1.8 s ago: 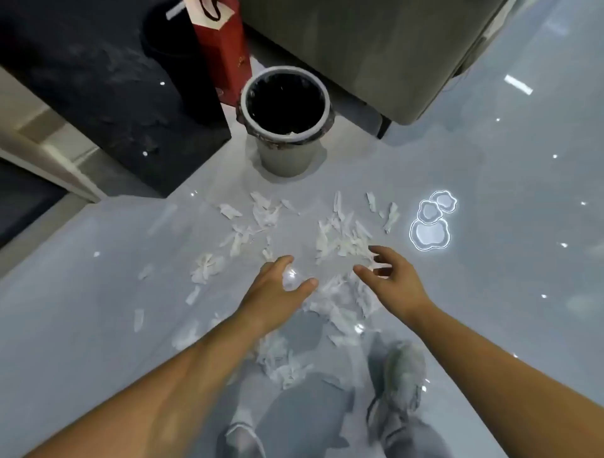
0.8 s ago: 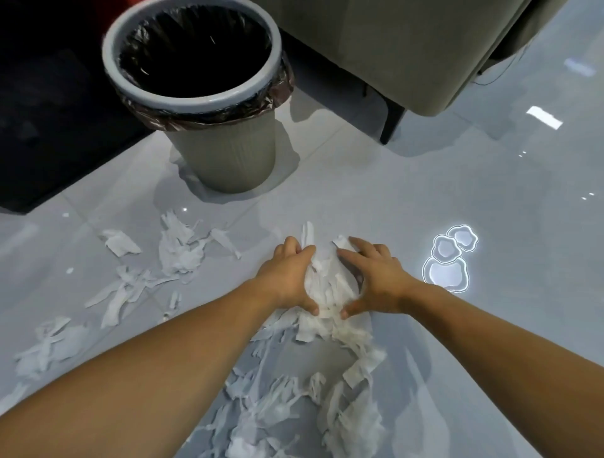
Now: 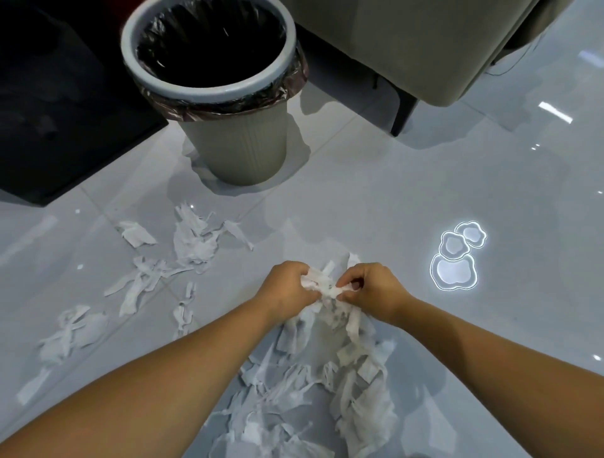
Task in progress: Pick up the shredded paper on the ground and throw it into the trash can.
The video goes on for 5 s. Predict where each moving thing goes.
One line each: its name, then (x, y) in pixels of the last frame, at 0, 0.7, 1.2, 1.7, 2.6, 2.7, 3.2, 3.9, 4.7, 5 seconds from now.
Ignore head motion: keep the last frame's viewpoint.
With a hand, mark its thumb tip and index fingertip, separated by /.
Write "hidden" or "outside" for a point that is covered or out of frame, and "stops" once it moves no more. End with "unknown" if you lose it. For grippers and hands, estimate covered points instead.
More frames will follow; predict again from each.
bunch of shredded white paper: (327, 286) (204, 7) hidden hidden hidden hidden hidden hidden hidden hidden
small white paper scraps: (137, 234) (137, 234) (137, 234) (137, 234) (152, 210) (144, 161) (188, 87) hidden hidden hidden
clump of shredded white paper: (194, 236) (194, 236) (194, 236) (194, 236) (187, 203) (177, 149) (218, 42) hidden hidden hidden
white paper strip: hidden hidden hidden hidden hidden hidden (157, 253) (157, 253) (207, 254) (224, 254)
left hand: (318, 292)/(312, 282) outside (165, 85)/(152, 90) (166, 281)/(133, 217) (153, 225)/(149, 219) (143, 182)/(143, 170) (176, 21)/(158, 9) (244, 270)/(224, 231) (250, 274)/(224, 232) (242, 268)/(236, 246)
right hand: (339, 298)/(338, 292) outside (226, 53)/(222, 54) (190, 275)/(186, 212) (174, 224)/(174, 220) (160, 178)/(159, 171) outside (302, 261)/(320, 233) (287, 293)/(306, 263) (276, 361)/(273, 314)

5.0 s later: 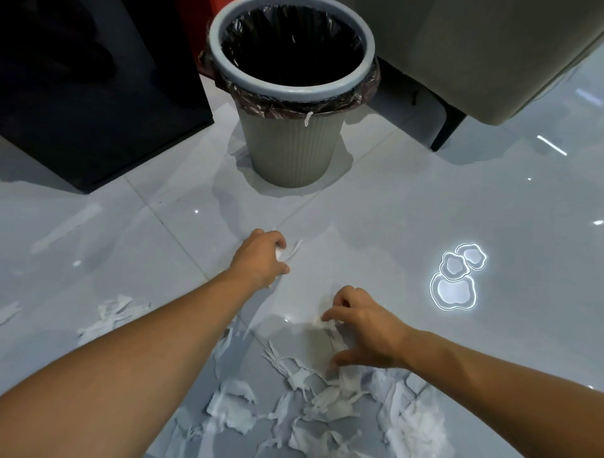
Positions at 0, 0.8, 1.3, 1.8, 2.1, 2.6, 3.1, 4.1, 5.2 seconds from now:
white paper strip: (286, 252) (273, 256) (268, 32) hidden hidden hidden hidden hidden hidden
torn white paper piece: (336, 338) (325, 296) (304, 26) hidden hidden hidden hidden hidden hidden
large bunch of shredded white paper: (413, 420) (413, 420) (413, 420) (413, 420) (413, 420) (394, 437) (370, 421) outside hidden
left hand: (288, 268)/(282, 247) (290, 254)/(284, 248) (283, 30)/(265, 21) (297, 250)/(287, 237) (335, 443)/(325, 351) outside/(350, 375) (336, 409)/(341, 408) (276, 26)/(263, 8) (137, 347)/(125, 290)
right hand: (329, 365)/(320, 317) (327, 280)/(332, 279) outside (371, 267)/(374, 260) (391, 423)/(401, 347) outside/(390, 395) (390, 413)/(391, 388) (306, 12)/(325, 13) (204, 341)/(214, 281)

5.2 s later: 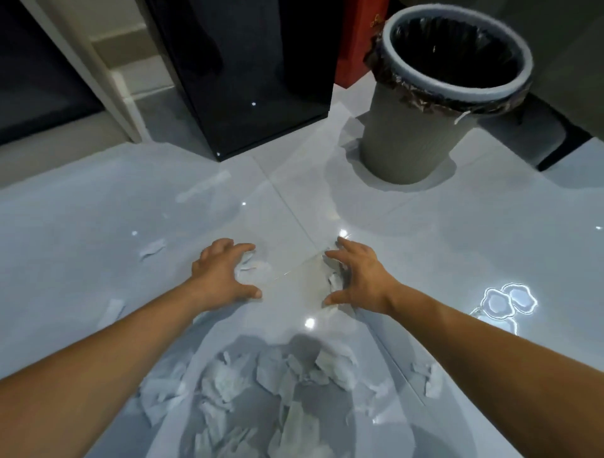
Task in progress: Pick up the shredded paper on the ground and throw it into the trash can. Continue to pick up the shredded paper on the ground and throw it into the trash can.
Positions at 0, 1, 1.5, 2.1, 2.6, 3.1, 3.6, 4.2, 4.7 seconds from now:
clump of white paper strips: (249, 267) (275, 290) (326, 236) (463, 36) hidden hidden hidden hidden hidden
thin white paper shreds: (334, 272) (326, 314) (377, 246) (492, 54) hidden hidden hidden hidden hidden
handful of white paper scraps: (111, 312) (111, 312) (111, 312) (111, 312) (111, 312) (111, 312) (113, 307) (144, 249) (146, 253)
long white paper strip: (203, 186) (203, 186) (203, 186) (203, 186) (203, 186) (203, 186) (203, 186) (203, 186) (188, 195)
left hand: (261, 294)/(251, 245) (272, 284)/(271, 287) (322, 237)/(321, 232) (459, 36)/(440, 32) (342, 111)/(328, 102) (144, 269)/(131, 255) (123, 318)/(118, 297) (147, 255)/(141, 240) (155, 252)/(149, 247)
right hand: (321, 301)/(327, 253) (323, 317)/(321, 312) (364, 233)/(368, 229) (507, 12)/(510, 10) (404, 105)/(402, 105) (226, 231)/(233, 222) (244, 206)/(242, 206) (216, 168)/(215, 166) (192, 193)/(191, 196)

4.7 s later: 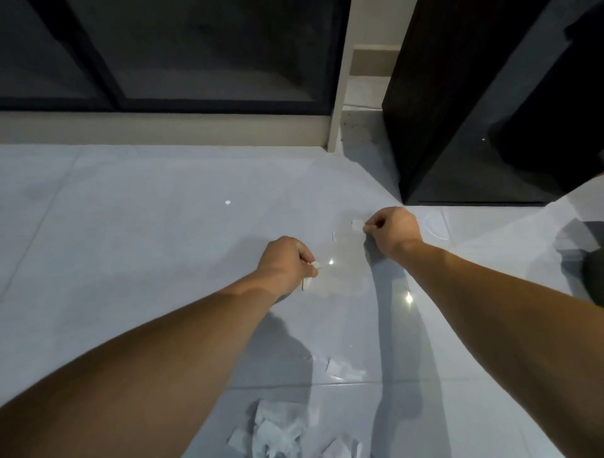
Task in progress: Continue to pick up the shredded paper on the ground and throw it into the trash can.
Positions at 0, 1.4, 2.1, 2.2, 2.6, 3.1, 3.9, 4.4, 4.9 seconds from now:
handful of white paper scraps: (311, 272) (285, 439) outside outside outside hidden hidden hidden hidden
long white paper strip: (361, 226) (329, 382) outside outside outside hidden hidden hidden hidden
bunch of torn white paper: (342, 448) (342, 448) (342, 448) hidden hidden hidden outside outside (418, 445)
left hand: (315, 272)/(313, 265) (281, 434)/(281, 426) outside outside outside outside outside/(332, 427) outside outside/(404, 455)
right hand: (369, 227)/(368, 230) (341, 384)/(339, 395) outside outside outside outside outside/(366, 457) outside outside

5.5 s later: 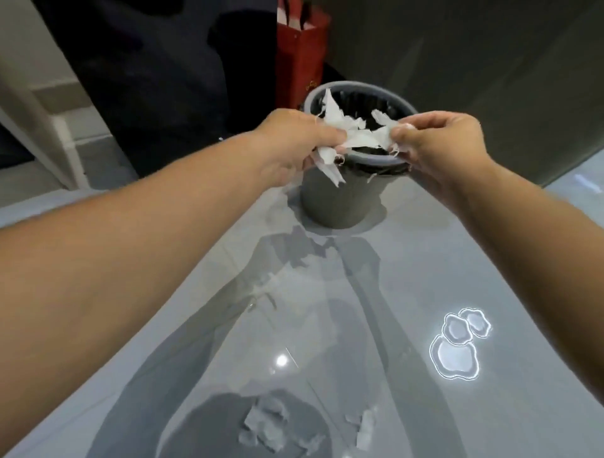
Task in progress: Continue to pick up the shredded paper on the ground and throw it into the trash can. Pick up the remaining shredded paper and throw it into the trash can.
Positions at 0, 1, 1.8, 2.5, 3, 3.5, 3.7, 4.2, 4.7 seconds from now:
small clump of white paper: (265, 423) (265, 423) (265, 423) (281, 438) (300, 358) (361, 127) (369, 117) hidden hidden
small white paper piece: (364, 429) (364, 429) (359, 434) outside (330, 346) (393, 129) (395, 113) hidden hidden
left hand: (344, 142)/(338, 137) (251, 308)/(246, 275) (273, 389)/(275, 395) (285, 432)/(284, 422) (304, 352)/(300, 345) (372, 127)/(357, 121) (372, 114)/(356, 107) (349, 206)/(338, 199) (275, 420)/(272, 394)
right hand: (389, 135)/(392, 132) (315, 330)/(321, 310) (359, 432)/(362, 410) outside/(340, 452) (335, 352)/(337, 351) (398, 129)/(403, 127) (393, 119)/(400, 110) (387, 208)/(388, 202) (356, 454)/(361, 441)

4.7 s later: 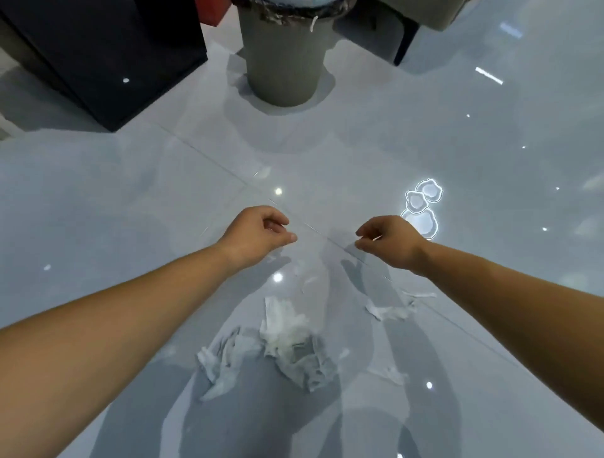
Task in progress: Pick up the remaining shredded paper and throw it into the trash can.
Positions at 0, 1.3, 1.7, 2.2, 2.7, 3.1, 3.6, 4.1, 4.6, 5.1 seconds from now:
wad of shredded white paper: (226, 359) (242, 362) (260, 375) (249, 401) (259, 381) (282, 339) (279, 335) (241, 313) (187, 290) (204, 296)
small wad of white paper scraps: (389, 311) (346, 312) (362, 349) (369, 381) (312, 380) (311, 382) (305, 285) (295, 280) (308, 366) (302, 352)
left hand: (296, 236)/(287, 226) (246, 365)/(240, 350) (267, 373)/(259, 363) (255, 420)/(245, 391) (268, 384)/(250, 369) (292, 354)/(270, 314) (271, 331)/(265, 331) (238, 319)/(230, 319) (179, 294)/(175, 293) (189, 295)/(191, 285)
right hand: (358, 243)/(359, 238) (352, 319)/(356, 321) (373, 357)/(376, 353) (373, 385)/(380, 387) (322, 390)/(309, 360) (319, 380)/(323, 376) (308, 298)/(307, 262) (299, 284)/(309, 284) (318, 373)/(311, 360) (310, 355)/(319, 358)

